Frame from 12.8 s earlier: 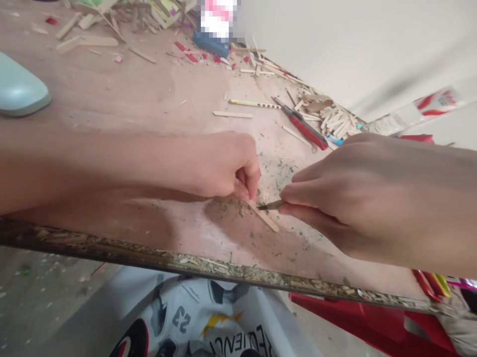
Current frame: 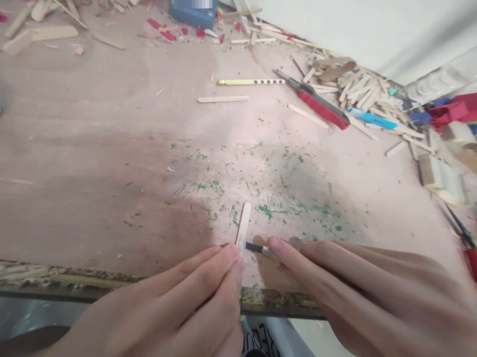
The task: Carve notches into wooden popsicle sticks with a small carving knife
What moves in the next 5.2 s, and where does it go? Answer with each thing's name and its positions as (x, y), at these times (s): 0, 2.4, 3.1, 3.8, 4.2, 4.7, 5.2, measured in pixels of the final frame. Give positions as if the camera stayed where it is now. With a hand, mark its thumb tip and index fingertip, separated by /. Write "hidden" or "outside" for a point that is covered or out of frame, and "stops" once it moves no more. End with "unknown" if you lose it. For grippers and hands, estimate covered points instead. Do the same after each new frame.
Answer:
wooden popsicle stick: (241, 236) (238, 236) (237, 236) (238, 236) (225, 246) (240, 253) (230, 252)
small carving knife: (271, 253) (265, 248) (297, 225) (281, 233) (292, 249) (282, 274) (267, 267)
left hand: (225, 308)/(229, 303) (222, 307)/(232, 305) (223, 320)/(233, 312) (226, 312)/(230, 307) (220, 303)/(244, 285) (187, 234)/(223, 243) (206, 234)/(205, 255)
right hand: (321, 280)/(269, 247) (318, 270)/(262, 241) (314, 239)/(292, 220) (312, 240)/(283, 221) (341, 274)/(305, 244) (314, 297)/(279, 268) (306, 290)/(264, 262)

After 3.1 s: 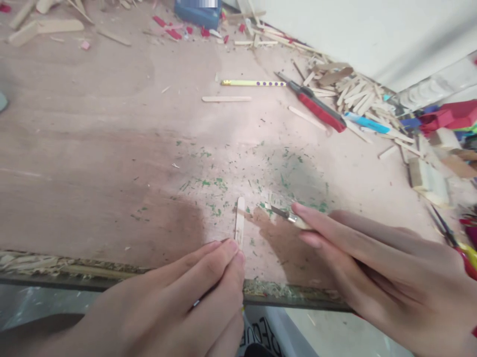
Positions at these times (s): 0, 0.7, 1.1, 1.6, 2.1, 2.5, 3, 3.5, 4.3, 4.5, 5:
wooden popsicle stick: (239, 232) (240, 232) (230, 239) (243, 248) (233, 247) (231, 248) stops
small carving knife: (297, 221) (282, 229) (292, 243) (283, 266) (269, 260) (262, 261) (257, 255) stops
left hand: (228, 309)/(236, 302) (230, 302)/(233, 298) (227, 291)/(248, 276) (193, 228)/(227, 238) (211, 229)/(209, 249) (207, 229)/(202, 255) (203, 226)/(194, 256) (203, 223)/(202, 252) (203, 224)/(198, 256) (203, 225)/(200, 254) (205, 227)/(207, 251)
right hand: (313, 235)/(292, 216) (310, 235)/(284, 217) (337, 266)/(304, 238) (312, 287)/(280, 260) (304, 280)/(267, 255) (288, 276)/(257, 249) (278, 272)/(251, 241) (285, 276)/(256, 245) (283, 276)/(254, 243) (284, 272)/(255, 240) (284, 272)/(256, 238)

